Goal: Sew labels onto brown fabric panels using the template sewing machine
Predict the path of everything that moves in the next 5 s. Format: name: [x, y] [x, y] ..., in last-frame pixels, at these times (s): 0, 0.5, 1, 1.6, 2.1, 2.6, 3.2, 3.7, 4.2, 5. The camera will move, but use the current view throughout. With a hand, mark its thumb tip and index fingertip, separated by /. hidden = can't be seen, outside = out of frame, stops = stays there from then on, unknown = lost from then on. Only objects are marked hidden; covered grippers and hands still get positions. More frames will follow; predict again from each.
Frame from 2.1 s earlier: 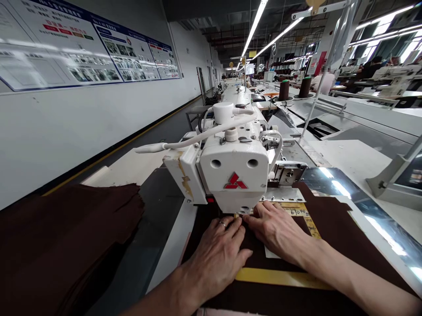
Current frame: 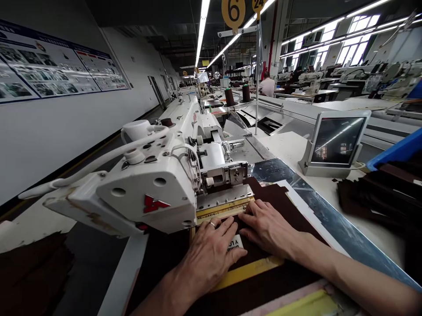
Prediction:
brown fabric panel with label in yellow sewing template: [241, 246] [244, 239] [245, 239] [245, 239] [244, 239] [244, 242] [234, 249] [234, 250] [232, 251] [224, 254]
left hand: [243, 250]/[240, 227] [247, 246]/[245, 227] [260, 244]/[260, 220] [260, 241]/[260, 220] [261, 240]/[260, 218] [241, 258]/[247, 239] [228, 285]/[219, 240] [227, 285]/[219, 241] [226, 284]/[219, 241] [214, 284]/[213, 244]
right hand: [244, 229]/[241, 220] [262, 204]/[257, 205] [259, 209]/[255, 210] [259, 208]/[257, 210] [260, 208]/[257, 210] [260, 212]/[254, 211] [246, 249]/[237, 232] [245, 251]/[236, 232] [244, 250]/[236, 233] [235, 253]/[228, 237]

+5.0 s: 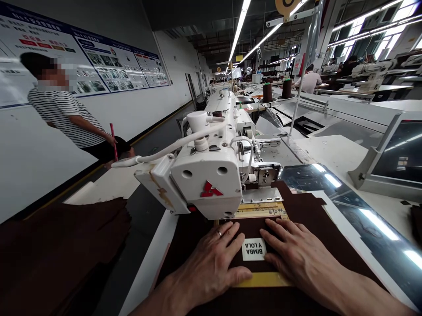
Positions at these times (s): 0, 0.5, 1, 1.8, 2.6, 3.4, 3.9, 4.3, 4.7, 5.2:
brown fabric panel with label in yellow sewing template: [257, 249] [244, 249] [234, 249] [216, 250] [201, 251] [196, 252] [195, 254] [194, 254] [190, 255] [190, 255]
left hand: [247, 275]/[247, 237] [245, 278]/[242, 237] [241, 278]/[241, 235] [232, 269]/[233, 235] [225, 270]/[230, 233] [228, 266]/[236, 229] [222, 266]/[228, 237] [226, 266]/[232, 239] [219, 257]/[227, 240] [210, 245]/[226, 240]
right hand: [268, 252]/[260, 234] [257, 253]/[249, 234] [246, 253]/[239, 235] [234, 256]/[228, 238] [234, 263]/[224, 251] [245, 251]/[234, 247] [242, 274]/[234, 270] [234, 276]/[234, 281] [245, 258]/[240, 261] [228, 267]/[237, 284]

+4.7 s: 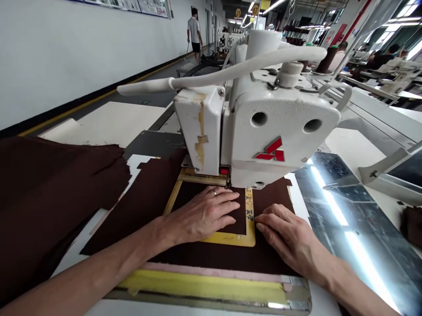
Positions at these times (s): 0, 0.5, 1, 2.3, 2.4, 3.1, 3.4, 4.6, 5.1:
left hand: [233, 220]/[241, 207] [222, 208]/[239, 206] [223, 210]/[239, 207] [230, 242]/[240, 235] [229, 240]/[240, 235] [235, 218]/[245, 211] [239, 213]/[249, 205] [239, 219]/[249, 210] [232, 226]/[246, 218]
right hand: [266, 226]/[257, 227] [246, 231]/[254, 246] [237, 226]/[248, 241] [258, 232]/[244, 230] [252, 242]/[240, 237] [239, 246]/[242, 241] [239, 247]/[243, 243] [262, 242]/[256, 244] [252, 233]/[250, 235]

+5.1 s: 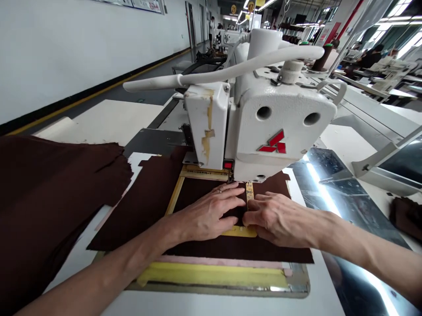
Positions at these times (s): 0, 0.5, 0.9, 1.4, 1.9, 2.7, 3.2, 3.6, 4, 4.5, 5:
left hand: [234, 219]/[247, 211] [229, 212]/[242, 215] [210, 194]/[225, 191] [213, 221]/[225, 200] [234, 222]/[245, 213] [236, 217]/[244, 204] [237, 210]/[249, 196] [243, 215]/[250, 208] [237, 226]/[248, 219] [236, 211]/[248, 200] [236, 209]/[246, 199]
right hand: [254, 225]/[251, 226] [263, 223]/[260, 229] [260, 224]/[257, 232] [244, 247]/[236, 230] [271, 239]/[257, 228] [244, 239]/[243, 225] [243, 237]/[245, 227] [245, 235]/[246, 229] [244, 236]/[248, 232] stops

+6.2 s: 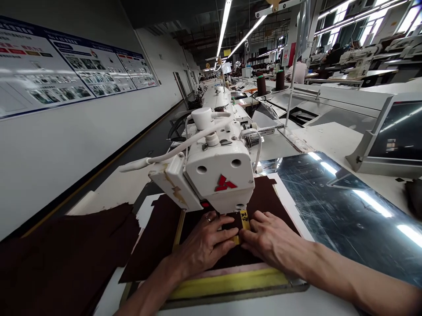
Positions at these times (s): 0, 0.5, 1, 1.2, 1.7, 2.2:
brown fabric panel with label in yellow sewing template: [211, 228] [212, 218] [215, 213] [214, 215] [215, 218] [231, 216]
left hand: [232, 242]/[240, 234] [228, 232]/[237, 221] [230, 224]/[238, 215] [226, 227]/[234, 214] [195, 248]/[202, 229] [163, 264]/[169, 243]
right hand: [243, 241]/[248, 241] [242, 224]/[247, 229] [261, 247]/[259, 250] [262, 250]/[256, 249] [269, 235]/[262, 233] [287, 217]/[277, 213]

